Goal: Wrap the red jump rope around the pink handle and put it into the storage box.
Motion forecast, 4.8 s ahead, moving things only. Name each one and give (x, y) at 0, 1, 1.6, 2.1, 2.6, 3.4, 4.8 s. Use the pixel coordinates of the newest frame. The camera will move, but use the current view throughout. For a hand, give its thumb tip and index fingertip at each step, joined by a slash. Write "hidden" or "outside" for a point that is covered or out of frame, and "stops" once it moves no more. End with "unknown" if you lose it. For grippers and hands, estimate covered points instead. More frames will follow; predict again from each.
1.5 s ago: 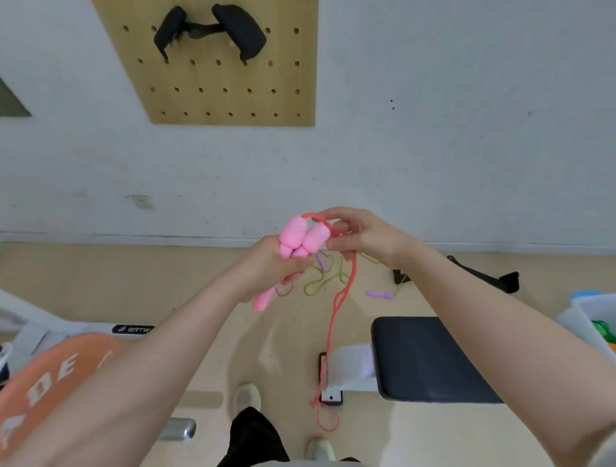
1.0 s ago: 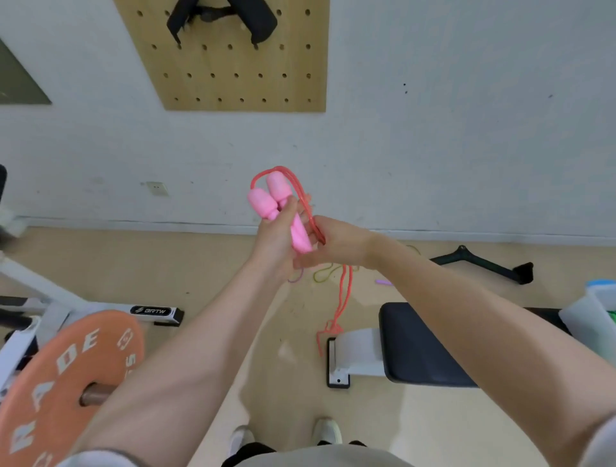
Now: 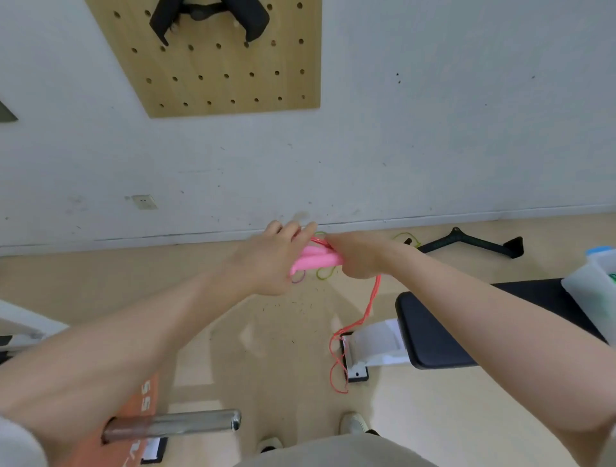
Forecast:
red jump rope with pink handles: (313, 257) (315, 267) (292, 262) (290, 276) (265, 288) (243, 276) (263, 306)
left hand: (295, 267)/(313, 222) (297, 279)/(299, 252) (270, 269)/(275, 265) (268, 308)/(276, 292) (243, 293)/(253, 295) (215, 309)/(235, 294) (227, 320)/(236, 315)
right hand: (348, 257)/(333, 256) (310, 289)/(327, 274) (304, 248)/(304, 253) (302, 295)/(308, 307) (263, 256)/(275, 260) (251, 299)/(258, 315) (290, 292)/(292, 301)

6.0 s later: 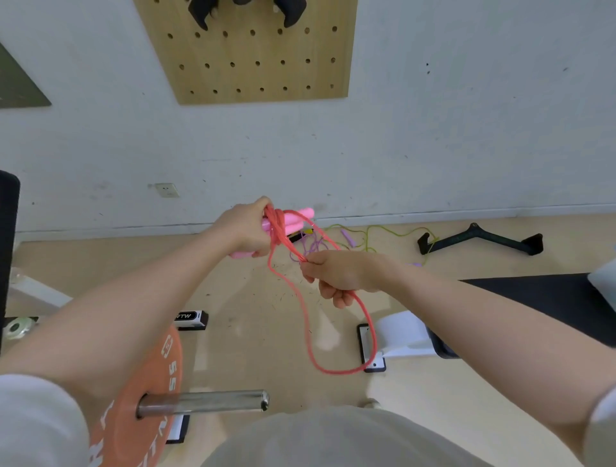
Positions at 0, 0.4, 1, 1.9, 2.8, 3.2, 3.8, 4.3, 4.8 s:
red jump rope with pink handles: (279, 226) (279, 232) (322, 276) (300, 257) (308, 253) (341, 226) (365, 209) (363, 209) (356, 205)
left hand: (263, 241)/(270, 215) (269, 237)/(263, 224) (298, 296)/(312, 270) (293, 271)/(291, 256) (281, 179)/(308, 246) (328, 216)/(334, 218) (387, 220)/(373, 194) (366, 232)/(364, 200) (364, 225)/(356, 199)
right hand: (305, 264)/(313, 280) (303, 275)/(306, 289) (328, 230)/(325, 239) (300, 259)/(303, 238) (302, 265)/(308, 236) (344, 238)/(341, 218) (370, 217)/(372, 220) (365, 219)/(396, 232) (380, 233)/(404, 243)

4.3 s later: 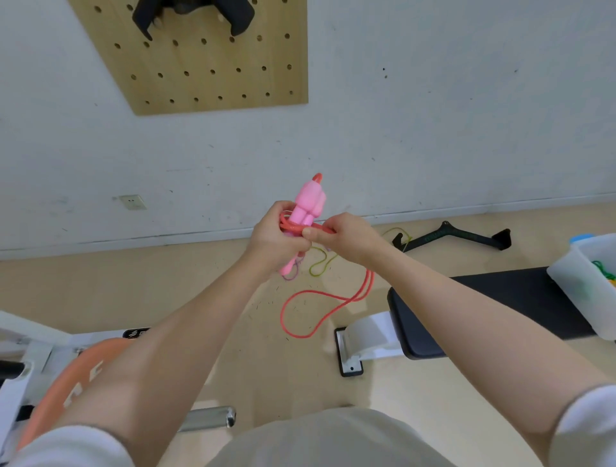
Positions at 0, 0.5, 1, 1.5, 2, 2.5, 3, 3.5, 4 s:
red jump rope with pink handles: (300, 221) (293, 218) (309, 260) (304, 252) (239, 230) (263, 274) (261, 263) (236, 237) (236, 245)
left hand: (305, 244)/(303, 212) (303, 237)/(295, 210) (294, 269)/(301, 248) (301, 273)/(312, 189) (228, 250)/(232, 221) (248, 261)/(268, 252) (252, 283)/(261, 211) (241, 261)/(240, 227) (237, 262)/(237, 232)
right hand: (302, 232)/(333, 243) (318, 244)/(341, 254) (323, 251)/(329, 255) (306, 229)/(306, 232) (262, 265)/(271, 270) (240, 261)/(265, 244) (244, 239)/(267, 231) (259, 236)/(261, 258) (229, 244)/(255, 271)

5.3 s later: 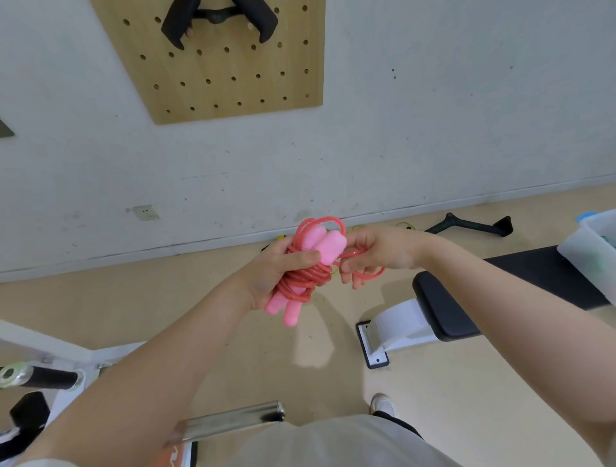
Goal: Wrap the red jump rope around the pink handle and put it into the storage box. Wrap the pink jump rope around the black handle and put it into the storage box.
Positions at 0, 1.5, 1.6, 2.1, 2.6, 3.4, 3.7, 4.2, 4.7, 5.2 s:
red jump rope with pink handles: (306, 272) (323, 276) (340, 273) (456, 264) (565, 244) outside outside (605, 245) (605, 239) (605, 239)
left hand: (323, 262)/(327, 254) (331, 265)/(340, 250) (351, 247)/(359, 245) (443, 222)/(459, 236) (560, 213)/(557, 227) outside outside (609, 231)/(612, 222) (604, 240)/(597, 239) (507, 292)/(507, 288)
right hand: (341, 269)/(332, 268) (328, 249)/(349, 264) (344, 246)/(367, 262) (469, 266)/(451, 239) (584, 256)/(567, 217) outside outside (606, 235)/(599, 230) (614, 214)/(602, 218) (537, 252)/(524, 260)

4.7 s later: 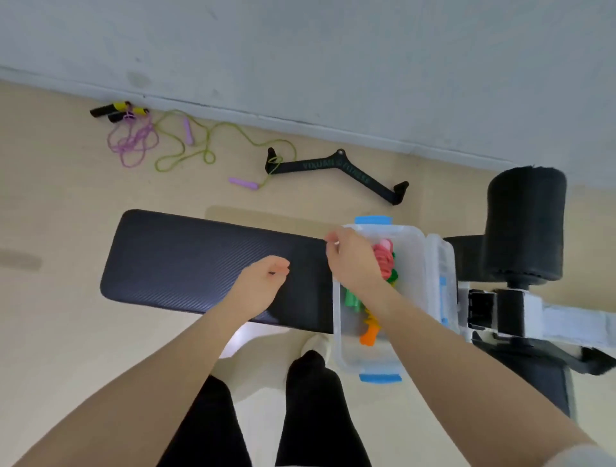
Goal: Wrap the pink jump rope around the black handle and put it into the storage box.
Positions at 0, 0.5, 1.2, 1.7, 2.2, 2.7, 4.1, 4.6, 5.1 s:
pink jump rope with black and yellow handles: (129, 130) (129, 130) (129, 130) (129, 130) (129, 121) (123, 134) outside outside outside
left hand: (282, 271)/(291, 264) outside outside outside (97, 111)/(102, 101) (99, 122)/(100, 116) outside outside outside
right hand: (333, 238)/(328, 237) (11, 255)/(28, 257) outside (44, 68)/(61, 70) (136, 115)/(139, 112) (121, 131)/(127, 128) outside outside outside

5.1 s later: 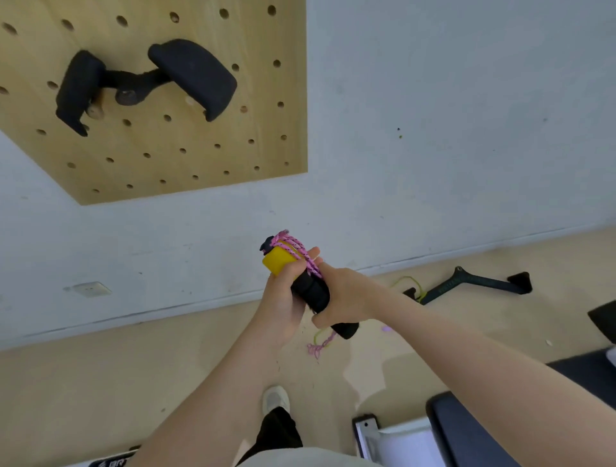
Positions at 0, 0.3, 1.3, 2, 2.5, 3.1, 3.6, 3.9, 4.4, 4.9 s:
pink jump rope with black and yellow handles: (306, 283) (356, 344) (424, 314) (412, 325) (400, 370) (362, 323) (432, 366) (417, 315) (381, 307) (425, 366)
left hand: (311, 263)/(319, 252) (362, 364)/(357, 290) (400, 329)/(398, 311) (417, 362)/(392, 274) (372, 359)/(364, 320) (340, 331)/(324, 287) (419, 380)/(427, 278) (453, 385)/(398, 259) (373, 329)/(347, 283) (405, 358)/(396, 322)
right hand: (313, 321)/(317, 285) (385, 372)/(377, 336) (407, 380)/(429, 397) (409, 346)/(427, 357) (399, 321)/(412, 332) (384, 377)/(404, 392) (414, 325)/(424, 334) (413, 341)/(426, 367) (414, 360)/(427, 383) (408, 341)/(415, 348)

